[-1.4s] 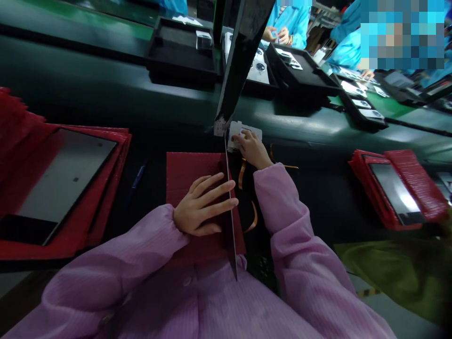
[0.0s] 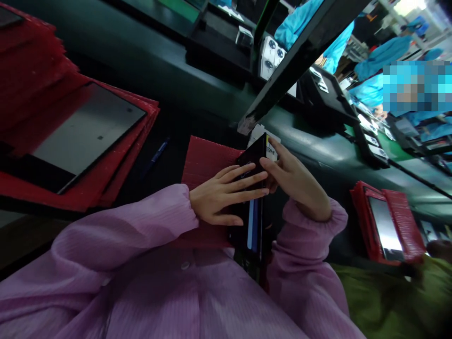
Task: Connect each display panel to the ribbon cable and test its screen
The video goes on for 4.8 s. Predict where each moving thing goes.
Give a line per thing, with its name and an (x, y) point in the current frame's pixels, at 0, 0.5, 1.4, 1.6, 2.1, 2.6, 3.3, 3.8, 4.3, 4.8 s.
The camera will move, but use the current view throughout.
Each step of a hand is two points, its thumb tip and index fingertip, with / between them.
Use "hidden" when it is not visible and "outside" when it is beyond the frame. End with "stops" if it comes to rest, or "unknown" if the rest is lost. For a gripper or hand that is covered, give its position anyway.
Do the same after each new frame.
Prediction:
display panel: (251, 200) (263, 196) (224, 170) (224, 169) (223, 166) (224, 165) (226, 166) (225, 162) (230, 169) (228, 166)
left hand: (244, 228)/(269, 189) (207, 146)/(222, 149) (195, 146)/(231, 157) unknown
right hand: (260, 160)/(263, 139) (293, 162)/(287, 141) (217, 189)/(217, 162) (236, 182)/(241, 169) (217, 193)/(215, 161) (238, 188)/(242, 176) (208, 191)/(220, 143) (230, 180)/(230, 162) (298, 143)/(295, 136) (271, 194)/(262, 201)

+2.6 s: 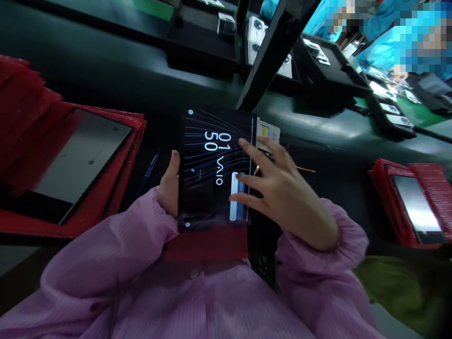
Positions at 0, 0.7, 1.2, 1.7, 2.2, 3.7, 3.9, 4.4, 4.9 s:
clear protective film: hidden hidden hidden hidden (218, 168) (237, 167) (231, 167) (229, 166) (240, 170)
left hand: (177, 151)/(212, 152) (176, 155)/(206, 151) (171, 152)/(210, 152) (178, 159)/(200, 160) (179, 155)/(213, 161) (174, 153)/(201, 155) (180, 152)/(204, 146) (178, 152)/(202, 149) (177, 151)/(201, 151)
right hand: (229, 196)/(235, 180) (201, 201)/(204, 150) (219, 190)/(217, 169) (290, 136)/(286, 128) (262, 201)/(254, 211) (256, 181)/(253, 189) (247, 127)/(247, 136) (265, 118)/(266, 125) (277, 127)/(275, 134)

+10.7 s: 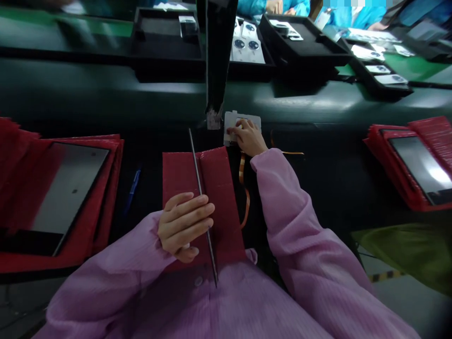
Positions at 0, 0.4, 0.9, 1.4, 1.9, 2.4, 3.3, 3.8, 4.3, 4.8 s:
display panel: (204, 209) (211, 206) (200, 207) (189, 209) (192, 206) (198, 206) (213, 206) (231, 196) (217, 180) (198, 186)
red bubble-wrap sleeve: (199, 202) (199, 202) (199, 202) (199, 202) (199, 202) (199, 202) (199, 202) (199, 202) (189, 206) (184, 210)
orange ribbon cable: (244, 188) (244, 188) (244, 188) (244, 191) (243, 191) (242, 192) (237, 205) stops
right hand: (237, 134)/(227, 131) (244, 129)/(235, 119) (223, 288)/(214, 284) (203, 254)/(206, 253) (206, 250)/(210, 240) (208, 227)/(205, 229) (220, 270)/(233, 217) (243, 225)/(240, 231) (226, 221)/(222, 209) (207, 222)/(198, 204)

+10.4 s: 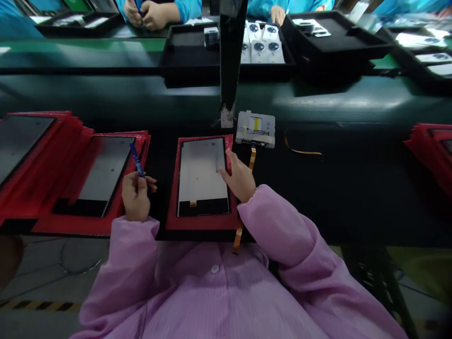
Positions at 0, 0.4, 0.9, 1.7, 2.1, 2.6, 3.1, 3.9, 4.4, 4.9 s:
display panel: (203, 176) (203, 176) (203, 176) (203, 176) (203, 176) (203, 176) (203, 176) (203, 176) (204, 174) (208, 190)
red bubble-wrap sleeve: (202, 184) (202, 184) (202, 184) (202, 184) (202, 184) (202, 184) (202, 184) (202, 184) (203, 179) (208, 194)
blue marker pen: (138, 164) (227, 199) (230, 192) (219, 194) (216, 198) (226, 181) (223, 195) (144, 165) (154, 164) (154, 164)
orange ribbon cable: (244, 200) (244, 200) (244, 200) (244, 200) (244, 200) (244, 200) (244, 200) (244, 200) (245, 193) (256, 182)
left hand: (144, 176)/(144, 176) (204, 205)/(211, 206) (214, 193)/(213, 205) (193, 157)/(191, 146) (191, 154)/(198, 157) (200, 169)/(204, 176) (205, 174)/(213, 171) (150, 178)/(140, 164) (200, 214)/(189, 185) (202, 239)/(193, 205)
right hand: (222, 168)/(225, 151) (199, 197)/(188, 191) (210, 192)/(196, 173) (202, 194)/(208, 196) (200, 196)/(209, 200) (211, 176)/(215, 175) (207, 185)/(203, 169) (244, 232)/(248, 235) (231, 241)/(243, 240) (240, 200)/(254, 194)

